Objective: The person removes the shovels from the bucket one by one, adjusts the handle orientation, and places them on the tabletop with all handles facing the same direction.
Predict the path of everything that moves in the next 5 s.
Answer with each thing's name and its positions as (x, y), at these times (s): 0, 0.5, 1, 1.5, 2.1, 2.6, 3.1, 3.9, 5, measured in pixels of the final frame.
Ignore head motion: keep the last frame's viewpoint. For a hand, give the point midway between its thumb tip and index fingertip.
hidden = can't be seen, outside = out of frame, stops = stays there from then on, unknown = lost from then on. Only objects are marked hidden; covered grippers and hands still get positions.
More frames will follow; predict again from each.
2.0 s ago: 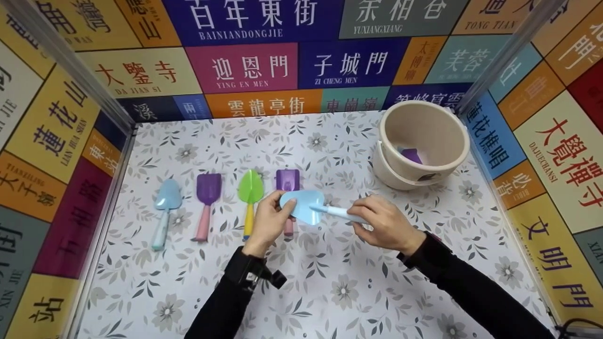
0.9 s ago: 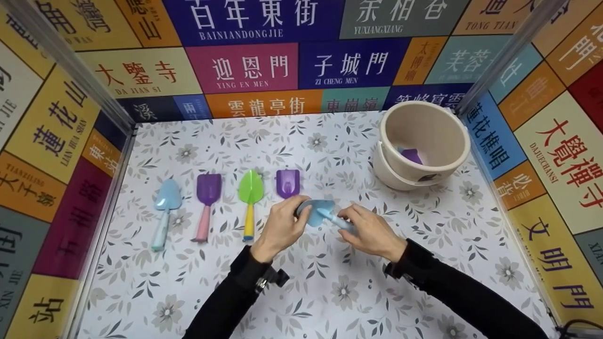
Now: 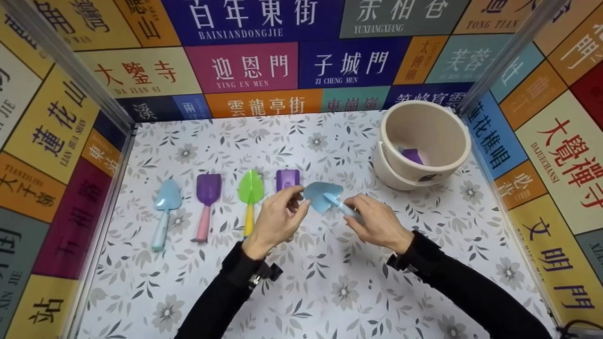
light blue pointed shovel: (334, 202) (345, 175) (342, 176) (333, 190) (328, 197) stops
left hand: (312, 192) (281, 201) (257, 218) (246, 224) (247, 225) (244, 224) (243, 224) (244, 222) (288, 219)
right hand: (351, 207) (359, 188) (350, 185) (339, 198) (334, 201) (333, 202) (334, 203) (359, 195) (402, 199)

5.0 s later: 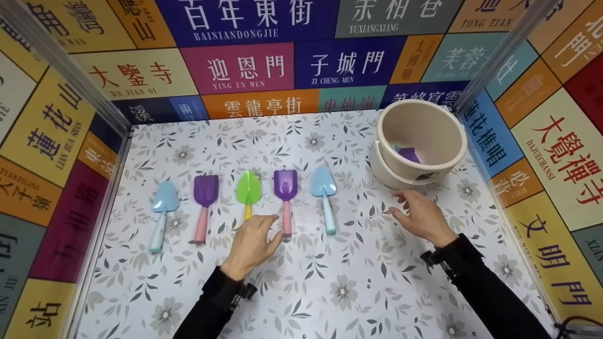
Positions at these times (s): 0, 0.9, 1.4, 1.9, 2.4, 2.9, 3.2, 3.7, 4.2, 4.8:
purple shovel with pink handle: (409, 155) (409, 155) (409, 155) (407, 153) (405, 151) (403, 149) (409, 154) (414, 156) (422, 157) (430, 157)
left hand: (285, 220) (321, 221) (325, 226) (328, 228) (325, 229) (324, 230) (323, 231) (318, 231) (303, 230) (285, 226)
right hand: (400, 198) (408, 137) (404, 149) (393, 154) (396, 148) (410, 151) (423, 151) (431, 150) (440, 152) (451, 159)

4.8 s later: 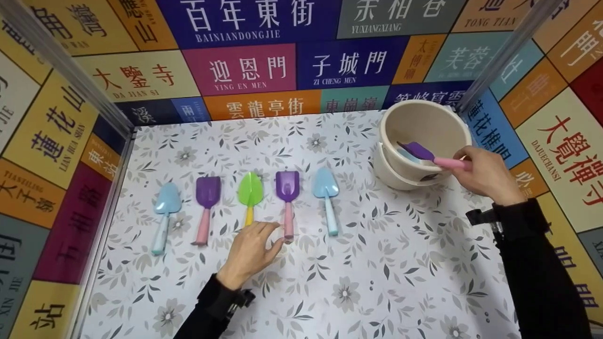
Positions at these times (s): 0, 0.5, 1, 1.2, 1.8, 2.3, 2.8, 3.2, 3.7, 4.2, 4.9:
purple shovel with pink handle: (433, 158) (434, 160) (426, 155) (408, 158) (336, 196) (314, 218) (312, 215) (316, 218) (321, 225) stops
left hand: (287, 228) (277, 227) (270, 219) (267, 211) (276, 202) (288, 207) (285, 204) (293, 206) (302, 213) stops
right hand: (455, 160) (461, 168) (455, 167) (439, 169) (372, 200) (349, 218) (347, 218) (346, 218) (346, 227) stops

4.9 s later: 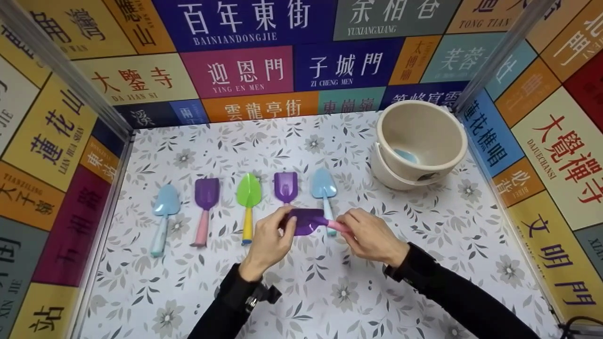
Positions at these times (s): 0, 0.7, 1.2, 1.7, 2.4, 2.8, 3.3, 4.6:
purple shovel with pink handle: (321, 221) (343, 189) (355, 177) (364, 174) (364, 191) stops
left hand: (302, 210) (286, 208) (266, 217) (244, 232) (238, 238) (237, 239) (236, 240) (274, 224)
right hand: (345, 224) (366, 199) (375, 192) (378, 189) (374, 201) (372, 202) (372, 201) (420, 143)

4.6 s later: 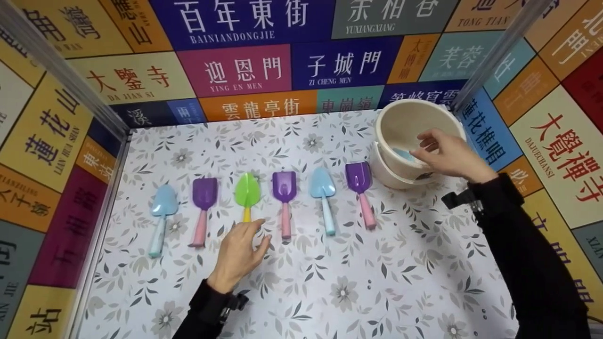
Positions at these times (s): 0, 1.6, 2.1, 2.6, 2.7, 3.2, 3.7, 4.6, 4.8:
light blue pointed shovel: (403, 154) hidden hidden (406, 156) (407, 155) (416, 148) (425, 154) (417, 157) (401, 163)
left hand: (272, 224) (317, 245) (318, 246) (316, 244) (314, 243) (293, 235) (280, 235) (274, 227) (275, 218)

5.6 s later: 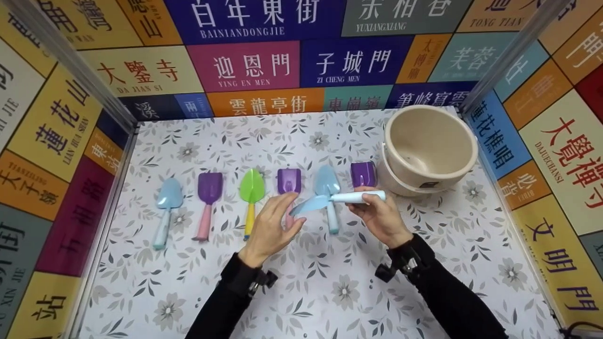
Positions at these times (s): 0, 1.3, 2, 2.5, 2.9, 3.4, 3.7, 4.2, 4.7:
light blue pointed shovel: (333, 199) (314, 205) (316, 217) (316, 218) (317, 217) (340, 199) (372, 191) (417, 208) (423, 226)
left hand: (306, 202) (299, 201) (309, 211) (311, 213) (311, 211) (292, 198) (275, 206) (249, 223) (239, 226)
right hand: (364, 188) (356, 186) (329, 212) (330, 215) (332, 212) (357, 200) (388, 198) (424, 215) (431, 232)

